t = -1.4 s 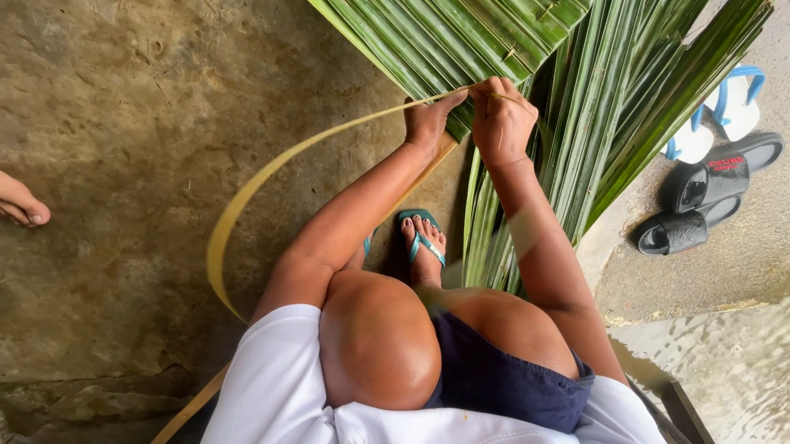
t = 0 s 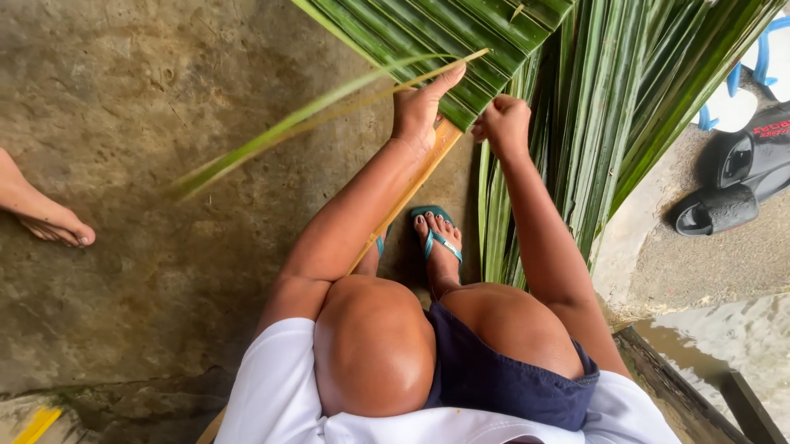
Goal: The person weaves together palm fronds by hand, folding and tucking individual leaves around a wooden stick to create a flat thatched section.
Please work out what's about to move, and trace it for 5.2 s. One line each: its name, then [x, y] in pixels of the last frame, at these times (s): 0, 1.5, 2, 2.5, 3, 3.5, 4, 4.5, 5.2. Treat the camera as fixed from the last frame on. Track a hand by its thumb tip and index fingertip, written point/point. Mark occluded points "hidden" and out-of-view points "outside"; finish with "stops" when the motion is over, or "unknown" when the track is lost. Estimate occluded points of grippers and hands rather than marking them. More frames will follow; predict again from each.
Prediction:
woven palm leaf panel: [444, 37] [445, 43] [446, 43] [433, 15] outside [434, 11] [424, 10] [430, 24] [428, 43]
flat wooden stick: [413, 183] [413, 188] [414, 187] [424, 147] [411, 147] [414, 178] [415, 185] [415, 177] [411, 197]
thin yellow-green binding strip: [210, 173] [220, 232] [275, 285] [275, 260] [364, 258] [520, 10] [502, 49] [497, 107] [524, 159]
left hand: [463, 74]/[454, 69] [468, 80]/[454, 82] [468, 72]/[455, 84] [456, 68]/[428, 98] [445, 64]/[425, 69] [460, 77]/[438, 91] [454, 82]/[422, 97] [453, 81]/[421, 104] [457, 87]/[424, 120]
right hand: [485, 112]/[483, 121] [469, 83]/[488, 107] [470, 96]/[483, 106] [445, 105]/[440, 108] [348, 340]/[343, 309] outside [471, 19]/[465, 25] [454, 127]/[441, 109] [422, 158]/[412, 151]

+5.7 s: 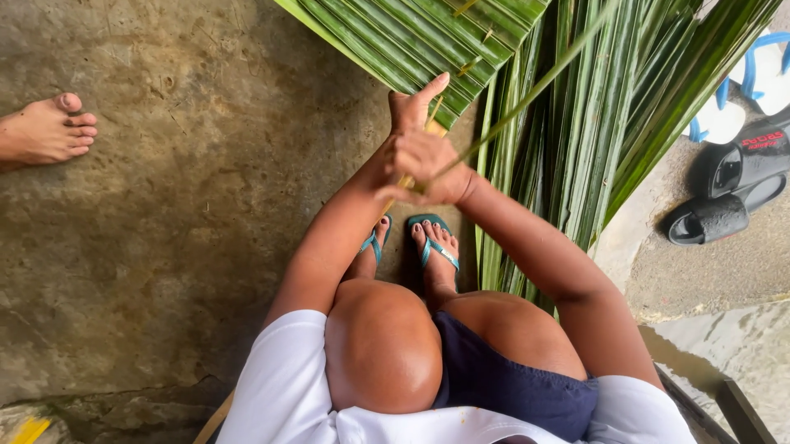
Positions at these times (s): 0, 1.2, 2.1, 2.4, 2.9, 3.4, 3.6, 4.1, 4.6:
woven palm leaf panel: [420, 37] [427, 43] [427, 50] [429, 52] [406, 48] [433, 49] stops
flat wooden stick: [397, 191] [414, 170] [399, 170] [399, 163] [385, 161] [397, 158] stops
thin yellow-green binding strip: [506, 121] [468, 121] [517, 106] stops
long green palm leaf: hidden hidden hidden hidden [493, 162] [514, 177] [500, 164] [471, 172] [490, 156]
left hand: [450, 80]/[417, 110] [449, 78]/[433, 100] [383, 200]/[382, 202] [379, 195]/[378, 197] [361, 194]/[359, 189] [477, 180]/[472, 171] [500, 151]/[488, 155] [473, 169]/[468, 146] [493, 143]/[489, 146]
right hand: [375, 195]/[391, 177] [360, 229]/[375, 245] [444, 226]/[438, 216] [470, 222]/[465, 214] [461, 184]/[482, 179] [511, 225]/[509, 226] [490, 248]/[490, 254] [586, 145]/[593, 135] [592, 94]/[627, 78]

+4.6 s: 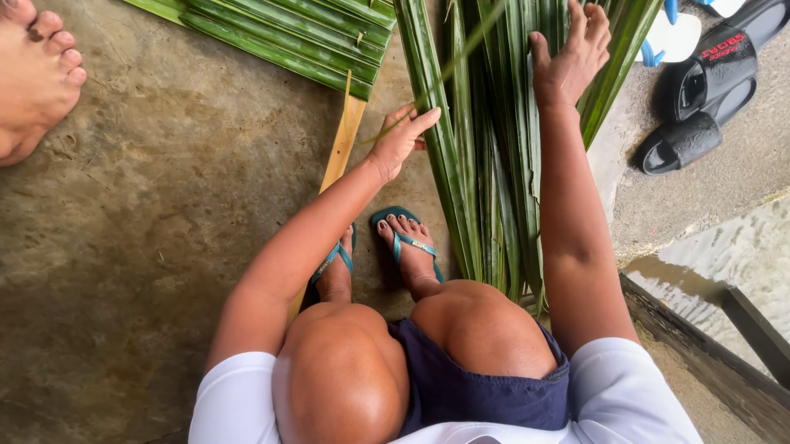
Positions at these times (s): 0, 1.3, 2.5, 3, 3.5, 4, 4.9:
long green palm leaf: [438, 130] [448, 119] [449, 162] [457, 166] [448, 197] [435, 209] [356, 140]
long green palm leaf: hidden [511, 118] [465, 153] [474, 158] [462, 190] [448, 201] [351, 122]
left hand: [438, 114]/[435, 118] [452, 107]/[451, 98] [447, 152]/[442, 153] [459, 157]/[451, 153] [445, 186]/[428, 193] [437, 205]/[414, 213] [282, 98]/[263, 123]
right hand: [535, 31]/[568, 4] [531, 35]/[558, 19] [482, 202]/[488, 190] [486, 202]/[492, 191] [476, 237]/[478, 224] [474, 253]/[474, 240] [352, 129]/[387, 117]

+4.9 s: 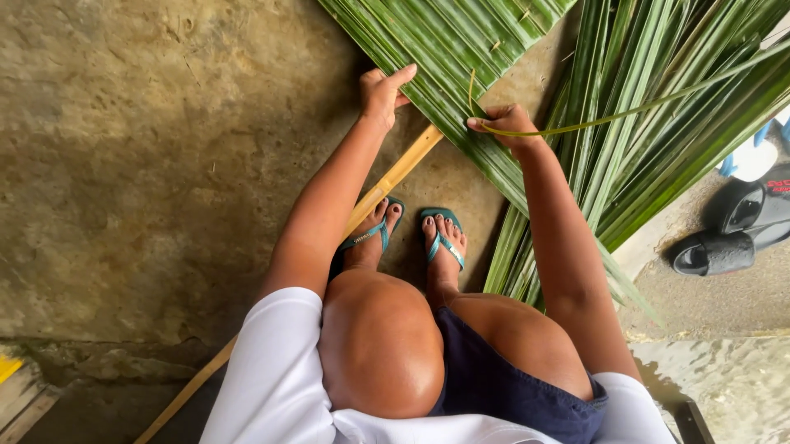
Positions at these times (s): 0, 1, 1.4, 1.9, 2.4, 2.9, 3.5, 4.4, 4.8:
woven palm leaf panel: [481, 27] [481, 27] [463, 37] [464, 33] [473, 35] stops
flat wooden stick: [393, 179] [393, 179] [401, 162] [403, 163] stops
left hand: [414, 63]/[384, 78] [420, 69]/[402, 83] [442, 87]/[432, 96] [444, 88]/[442, 95] [449, 95]/[446, 99] [455, 96]/[446, 104] [434, 86]/[406, 112] [451, 90]/[445, 97] [456, 100]/[435, 112]

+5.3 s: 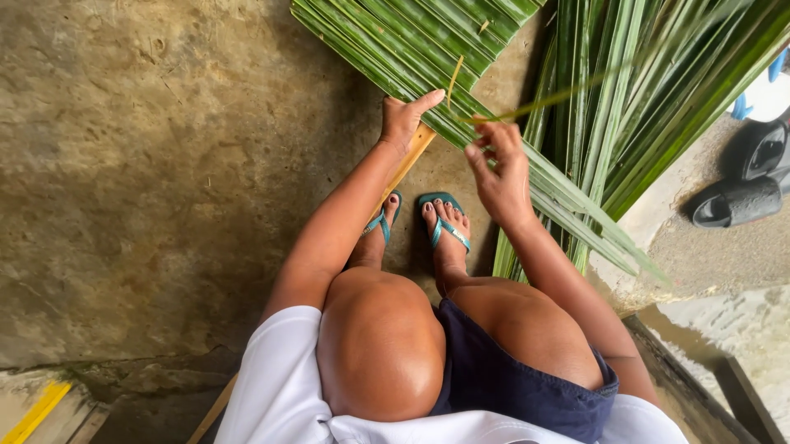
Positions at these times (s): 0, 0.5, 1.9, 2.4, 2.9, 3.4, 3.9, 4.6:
woven palm leaf panel: [444, 27] [449, 25] [445, 22] [411, 25] [422, 37] [422, 54] [433, 51] [421, 62]
flat wooden stick: [402, 168] [406, 165] [401, 184] [385, 179] [396, 179] [399, 190] stops
long green palm leaf: [454, 128] [456, 124] [413, 100] [374, 89] [365, 77] [367, 92] stops
long green palm leaf: [464, 111] [468, 107] [417, 81] [379, 68] [375, 60] [377, 75] [381, 74] [378, 81]
left hand: [445, 94]/[429, 101] [449, 88]/[431, 102] [456, 97]/[438, 94] [430, 89]/[401, 66] [433, 86]/[421, 77] [442, 103]/[420, 102] [441, 110]/[418, 101] [438, 111]/[420, 102]
right hand: [471, 142]/[476, 117] [461, 132]/[480, 114] [452, 96]/[451, 96] [443, 90]/[443, 86] [445, 95]/[447, 100] [467, 92]/[462, 95] [472, 105]/[464, 121] [454, 112]/[450, 128]

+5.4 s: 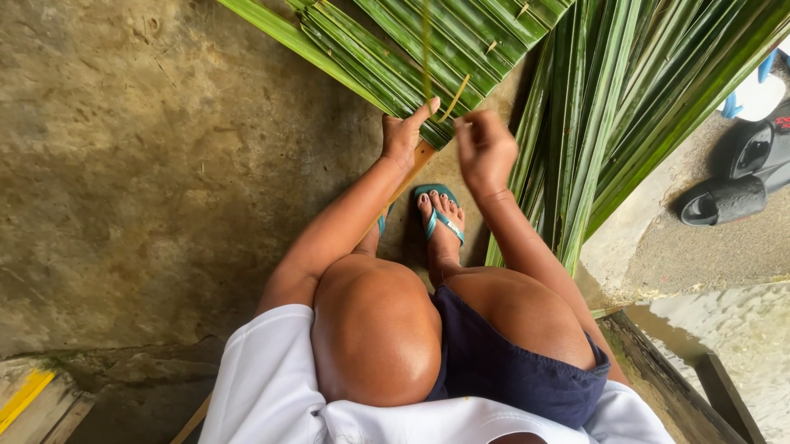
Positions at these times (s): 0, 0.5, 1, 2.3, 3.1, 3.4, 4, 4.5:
woven palm leaf panel: [438, 52] [433, 49] [429, 50] [447, 19] outside [456, 11] [459, 9] outside
flat wooden stick: [402, 185] [403, 182] [402, 180] [407, 174] [405, 174] [417, 171] [426, 166] [417, 167]
long green palm leaf: [370, 84] [374, 81] [375, 78] [384, 59] [384, 53] [392, 46] [402, 38] [392, 28]
long green palm leaf: [380, 67] [383, 63] [386, 61] [396, 38] [394, 30] [403, 26] [413, 20] [404, 12]
left hand: [443, 106]/[421, 107] [439, 110]/[422, 108] [446, 89]/[422, 103] [453, 72]/[440, 80] [460, 73]/[439, 75] [473, 63]/[455, 73] [478, 53]/[476, 61] [473, 48]/[447, 80]
right hand: [458, 118]/[464, 113] [425, 131]/[464, 99] [433, 150]/[429, 148] [488, 91]/[490, 74] [478, 108]/[466, 112] [448, 134]/[438, 130] [478, 109]/[462, 130] [467, 79]/[470, 45]

